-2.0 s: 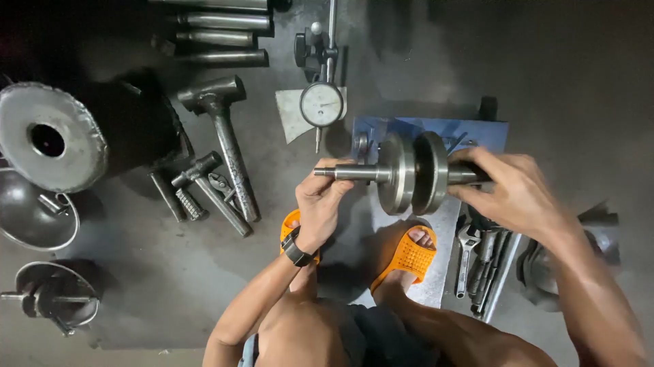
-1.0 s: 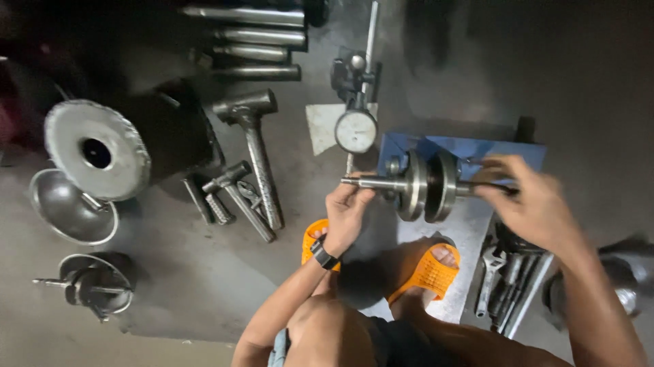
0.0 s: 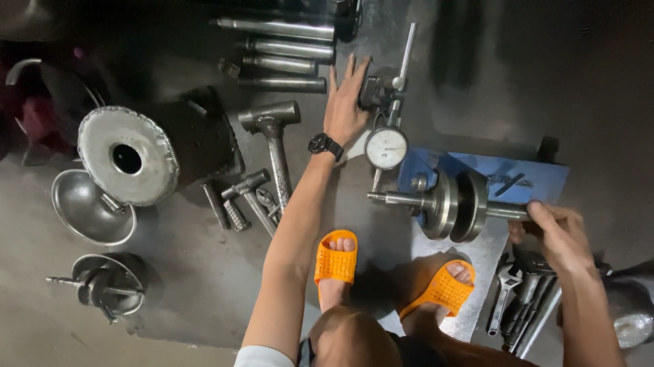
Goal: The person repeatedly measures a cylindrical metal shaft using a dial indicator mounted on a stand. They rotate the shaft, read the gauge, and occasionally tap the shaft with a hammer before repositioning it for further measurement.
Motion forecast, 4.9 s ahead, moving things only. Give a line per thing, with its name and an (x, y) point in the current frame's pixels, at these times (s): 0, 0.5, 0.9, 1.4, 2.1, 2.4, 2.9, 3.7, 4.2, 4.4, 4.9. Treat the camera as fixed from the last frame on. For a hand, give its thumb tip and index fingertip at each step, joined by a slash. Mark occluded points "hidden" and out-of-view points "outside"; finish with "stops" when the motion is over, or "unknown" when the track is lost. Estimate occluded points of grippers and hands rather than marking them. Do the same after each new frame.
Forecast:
right hand: (528, 202)/(516, 227) (522, 216)/(515, 214) (535, 207)/(515, 200) (521, 223)/(523, 205) (527, 219)/(522, 210) (522, 226)/(524, 206) (536, 208)/(528, 215) (540, 207)/(520, 220) (523, 217)/(518, 215) (524, 224)/(524, 210) (530, 208)/(516, 223)

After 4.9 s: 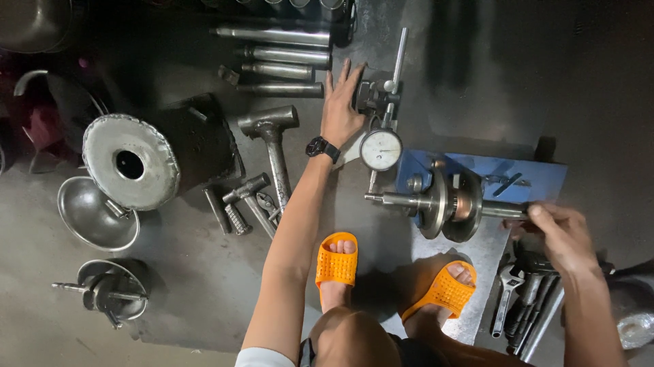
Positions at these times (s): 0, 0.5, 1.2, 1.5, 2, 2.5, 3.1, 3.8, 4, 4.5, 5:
right hand: (528, 207)/(515, 223) (522, 223)/(523, 205) (519, 223)/(518, 206) (532, 207)/(514, 218) (522, 214)/(519, 207) (519, 226)/(521, 205) (517, 225)/(521, 205) (530, 221)/(517, 201) (541, 210)/(523, 209) (524, 212)/(517, 218) (526, 221)/(523, 208)

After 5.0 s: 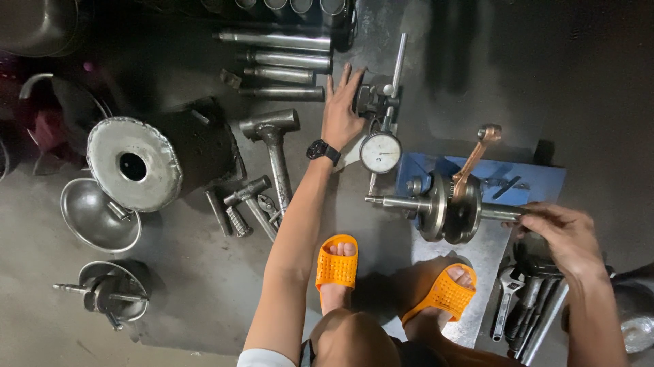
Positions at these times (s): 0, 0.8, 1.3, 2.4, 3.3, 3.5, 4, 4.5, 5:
steel crankshaft with copper-coloured connecting rod: (450, 207) (450, 208) (449, 210) (577, 348) (137, 282) (133, 270) (117, 243) (118, 242) (119, 236)
small steel hammer: (256, 210) (256, 210) (256, 210) (256, 210) (276, 208) (276, 210) (268, 217) (116, 211) (69, 228)
left hand: (355, 118)/(361, 69) (357, 161)/(330, 137) (394, 200)/(397, 197) outside (134, 303)/(141, 298) (125, 293)/(129, 289) (105, 263)/(120, 259) (99, 263)/(123, 253) (102, 256)/(124, 251)
right hand: (525, 224)/(521, 211) (545, 208)/(548, 166) (473, 249)/(492, 186) outside/(631, 256) (258, 221)/(265, 210) (252, 227)/(250, 206) (239, 236)/(241, 213) (83, 263)/(83, 251) (26, 289)/(39, 278)

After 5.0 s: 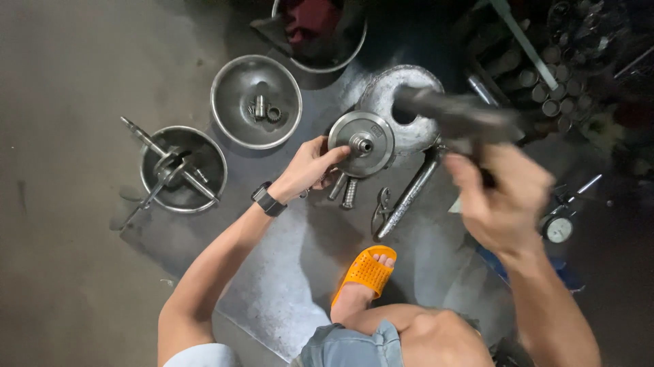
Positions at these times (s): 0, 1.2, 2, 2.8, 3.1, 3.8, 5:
steel crankshaft with copper-coloured connecting rod: (361, 145) (369, 179) outside (572, 293) (562, 286) (530, 283) (525, 287)
small steel hammer: (465, 133) (375, 198) stops
left hand: (346, 150)/(341, 156) (347, 188)/(345, 185) outside (548, 278)/(544, 278) (539, 269)/(536, 268) (491, 196)/(519, 164) (494, 187)/(525, 163)
right hand: (448, 154)/(455, 154) (430, 206)/(437, 199) outside (585, 317)/(595, 316) (572, 309)/(582, 302) (580, 311)/(564, 319) (575, 315)/(563, 317)

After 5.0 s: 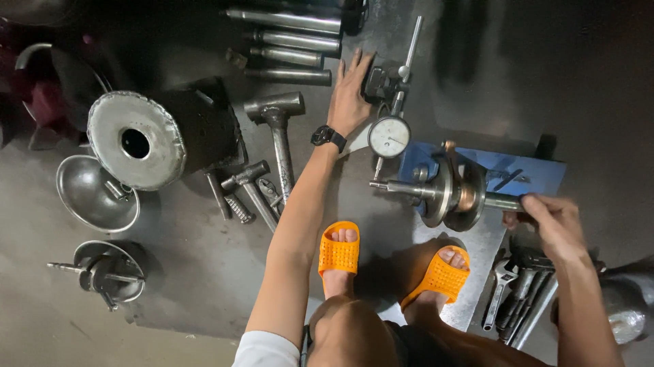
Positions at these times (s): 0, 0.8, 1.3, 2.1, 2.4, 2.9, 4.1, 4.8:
steel crankshaft with copper-coloured connecting rod: (454, 195) (454, 195) (453, 195) (452, 193) (451, 195) (470, 228) outside outside
left hand: (373, 98)/(370, 53) (373, 96)/(370, 54) (382, 96)/(371, 53) (357, 182)/(358, 174) (398, 207)/(392, 197) (415, 218)/(423, 208) outside outside
right hand: (524, 199)/(514, 208) (521, 210)/(516, 201) (526, 202)/(514, 199) (522, 203)/(515, 202) (521, 213)/(516, 185) (525, 255)/(528, 237) outside outside

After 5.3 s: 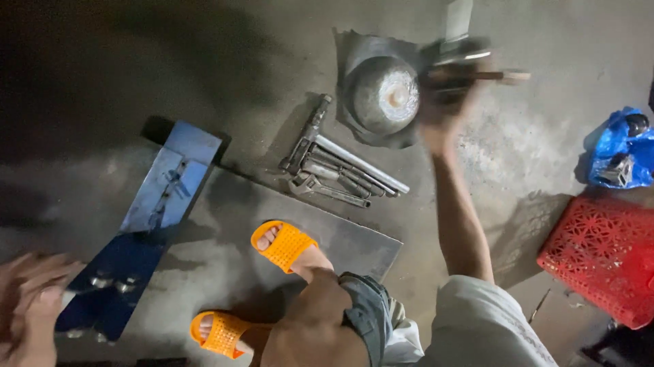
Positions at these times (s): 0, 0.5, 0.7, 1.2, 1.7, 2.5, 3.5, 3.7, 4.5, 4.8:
steel crankshaft with copper-coloured connecting rod: (455, 73) (268, 192) outside (90, 339) (108, 306) (150, 267) (162, 258) (156, 263) stops
left hand: (55, 282)/(65, 262) (128, 323)/(107, 273) outside outside (96, 345)/(101, 343) (153, 332)/(150, 317) (156, 328)/(162, 311) (157, 326)/(162, 310) (159, 322)/(162, 308) (153, 321)/(156, 309)
right hand: (459, 85)/(467, 62) (280, 235)/(258, 147) (233, 342)/(99, 243) (131, 301)/(108, 291) (139, 281)/(125, 264) (149, 226)/(170, 239) (162, 215)/(183, 224) (162, 227)/(175, 229) (176, 236)/(156, 221) (176, 238)/(152, 224)

